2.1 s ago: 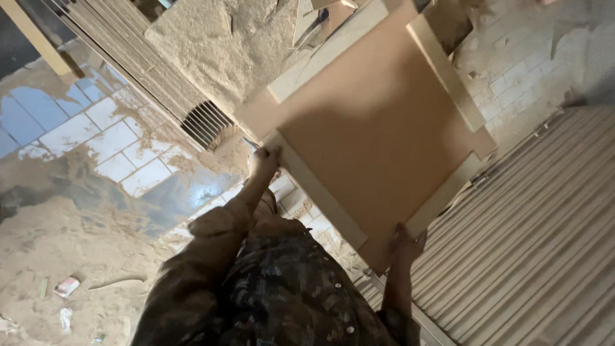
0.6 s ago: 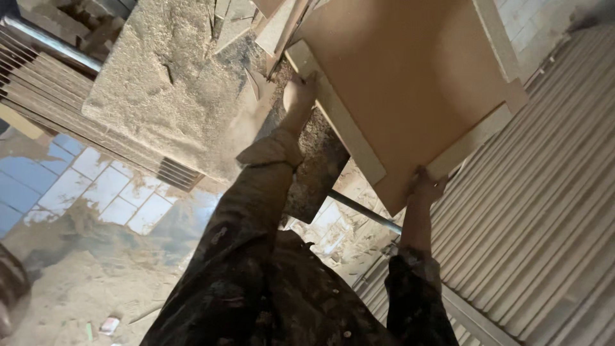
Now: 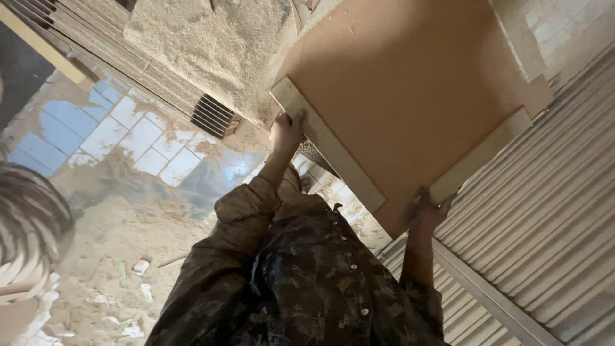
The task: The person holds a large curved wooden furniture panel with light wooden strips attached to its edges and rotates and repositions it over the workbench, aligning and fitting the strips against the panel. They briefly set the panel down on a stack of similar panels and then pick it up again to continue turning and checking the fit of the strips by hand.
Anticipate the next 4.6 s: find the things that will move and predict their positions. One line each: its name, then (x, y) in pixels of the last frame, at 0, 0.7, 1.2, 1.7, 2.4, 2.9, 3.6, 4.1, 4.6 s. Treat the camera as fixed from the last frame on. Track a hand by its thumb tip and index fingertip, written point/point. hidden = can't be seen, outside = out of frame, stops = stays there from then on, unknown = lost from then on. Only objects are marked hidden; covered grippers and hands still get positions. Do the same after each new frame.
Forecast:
brown wooden panel with light edge strips: (408, 86) (404, 88) (402, 89) (421, 66) (403, 98) (400, 91) (406, 87) (430, 56) (412, 83)
left hand: (302, 111)/(299, 124) (300, 87)/(299, 102) (308, 100)/(299, 99) (327, 51)/(317, 62) (297, 103)/(293, 109) (304, 68)/(295, 82) (308, 82)/(302, 93) (335, 26)/(323, 41) (307, 59)/(302, 70)
right hand: (424, 189)/(449, 182) (414, 192)/(425, 187) (400, 189)/(402, 188) (402, 165)/(405, 164) (385, 196)/(385, 193) (410, 187)/(408, 181) (392, 186)/(392, 183) (400, 164)/(398, 163) (375, 189)/(377, 183)

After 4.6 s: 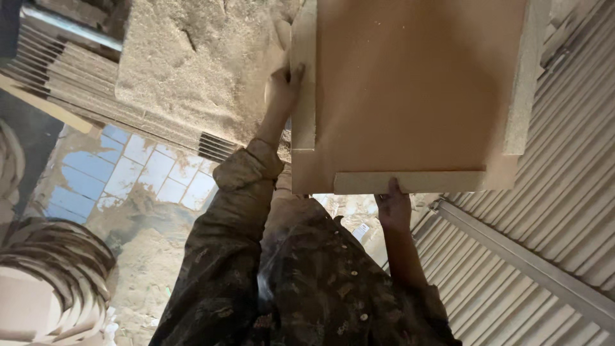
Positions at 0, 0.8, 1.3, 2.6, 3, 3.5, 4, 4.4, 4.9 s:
brown wooden panel with light edge strips: (415, 67) (413, 74) (407, 66) (407, 69) (438, 26) (424, 75) (415, 73) (413, 69) (411, 79)
left hand: (301, 68)/(297, 78) (294, 110)/(289, 119) (286, 70)/(278, 77) (294, 117)/(296, 126) (326, 24)/(321, 47) (291, 118)/(294, 126) (292, 101)/(290, 116) (291, 84)/(292, 100) (311, 109)/(307, 111)
right hand: (395, 182)/(397, 175) (385, 179)/(384, 174) (402, 182)/(397, 178) (376, 175)/(374, 172) (403, 112)/(400, 109) (467, 227)/(450, 205) (449, 181)/(451, 173) (445, 179)/(440, 172) (433, 186)/(431, 180)

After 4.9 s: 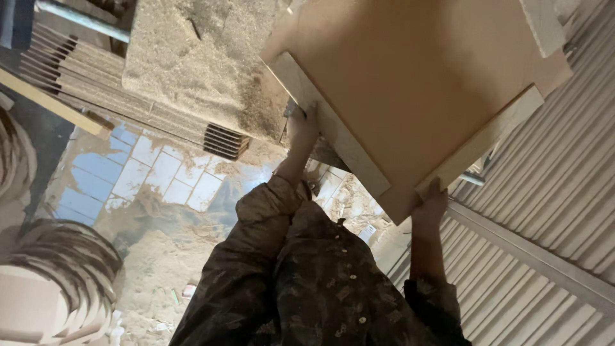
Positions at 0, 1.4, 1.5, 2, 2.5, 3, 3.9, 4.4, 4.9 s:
brown wooden panel with light edge strips: (413, 69) (415, 74) (411, 80) (413, 61) (421, 54) (426, 46) (410, 62) (418, 58) (412, 61)
left hand: (314, 102)/(310, 105) (304, 86)/(302, 104) (299, 84)/(296, 101) (312, 77)/(309, 88) (321, 72)/(314, 78) (322, 57)/(316, 64) (305, 97)/(299, 106) (306, 90)/(298, 102) (288, 74)/(285, 85)
right hand: (439, 179)/(437, 173) (437, 180)/(430, 172) (424, 185)/(429, 177) (428, 164)/(430, 157) (426, 159)/(423, 153) (429, 155)/(424, 152) (389, 173)/(389, 166) (389, 171)/(387, 166) (368, 164)/(366, 163)

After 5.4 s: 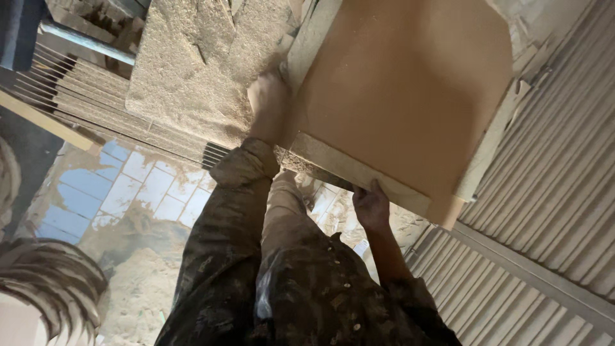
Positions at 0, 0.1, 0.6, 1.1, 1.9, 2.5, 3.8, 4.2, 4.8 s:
brown wooden panel with light edge strips: (399, 79) (399, 79) (402, 87) (418, 52) (408, 83) (401, 86) (390, 95) (393, 92) (421, 53)
left hand: (284, 66)/(277, 77) (283, 72)/(273, 73) (303, 148)/(306, 161) (308, 100)/(303, 117) (297, 144)/(299, 155) (298, 134)/(301, 142) (288, 118)/(285, 125) (309, 118)/(301, 128) (328, 46)/(319, 60)
right hand: (375, 182)/(371, 175) (375, 182)/(372, 177) (368, 181)/(365, 182) (373, 143)/(368, 142) (480, 225)/(457, 203) (469, 188)/(463, 186) (439, 205)/(426, 199) (433, 200)/(420, 194) (444, 166)/(434, 161)

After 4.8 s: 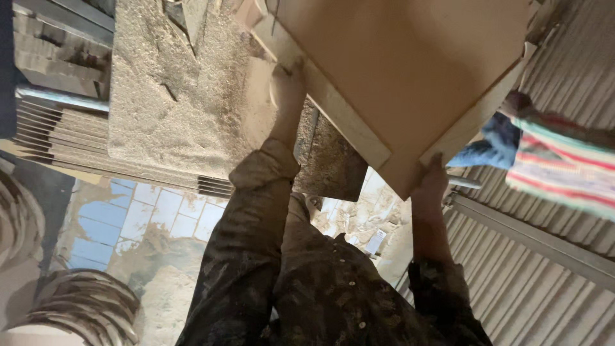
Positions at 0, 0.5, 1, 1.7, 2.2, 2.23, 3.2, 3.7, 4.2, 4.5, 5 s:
brown wooden panel with light edge strips: (399, 43) (386, 84) (381, 93) (380, 86) (381, 84) (381, 83) (385, 69) (394, 54) (389, 75) (387, 84) (388, 78)
left hand: (300, 54)/(295, 69) (292, 129)/(287, 139) (288, 132)/(287, 146) (282, 107)/(284, 120) (296, 129)/(293, 127) (296, 125)/(293, 126) (297, 107)/(293, 114) (301, 90)/(295, 99) (289, 110)/(286, 121) (287, 117)/(284, 129) (289, 139)/(283, 147)
right hand: (441, 155)/(431, 150) (434, 194)/(427, 187) (443, 189)/(432, 186) (410, 196)/(407, 189) (399, 197)/(390, 193) (398, 197)/(388, 193) (381, 187)/(373, 183) (379, 181)/(375, 174) (409, 187)/(400, 180) (403, 194)/(397, 189) (388, 189)/(380, 186)

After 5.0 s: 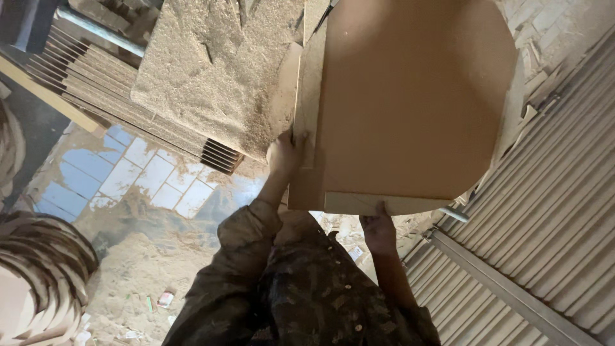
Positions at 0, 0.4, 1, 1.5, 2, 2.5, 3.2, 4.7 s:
brown wooden panel with light edge strips: (411, 98) (420, 81) (406, 98) (400, 108) (398, 107) (395, 111) (429, 72) (405, 106)
left hand: (306, 131)/(296, 138) (314, 98)/(304, 106) (293, 102)/(286, 107) (272, 91)/(266, 101) (276, 169)/(273, 172) (286, 158)/(286, 162) (316, 74)/(311, 89) (287, 134)/(286, 146)
right hand: (384, 204)/(377, 199) (382, 184)/(378, 186) (355, 191)/(349, 186) (367, 192)/(366, 187) (361, 191)/(362, 186) (353, 188)/(355, 188) (379, 129)/(378, 131) (424, 202)/(421, 202)

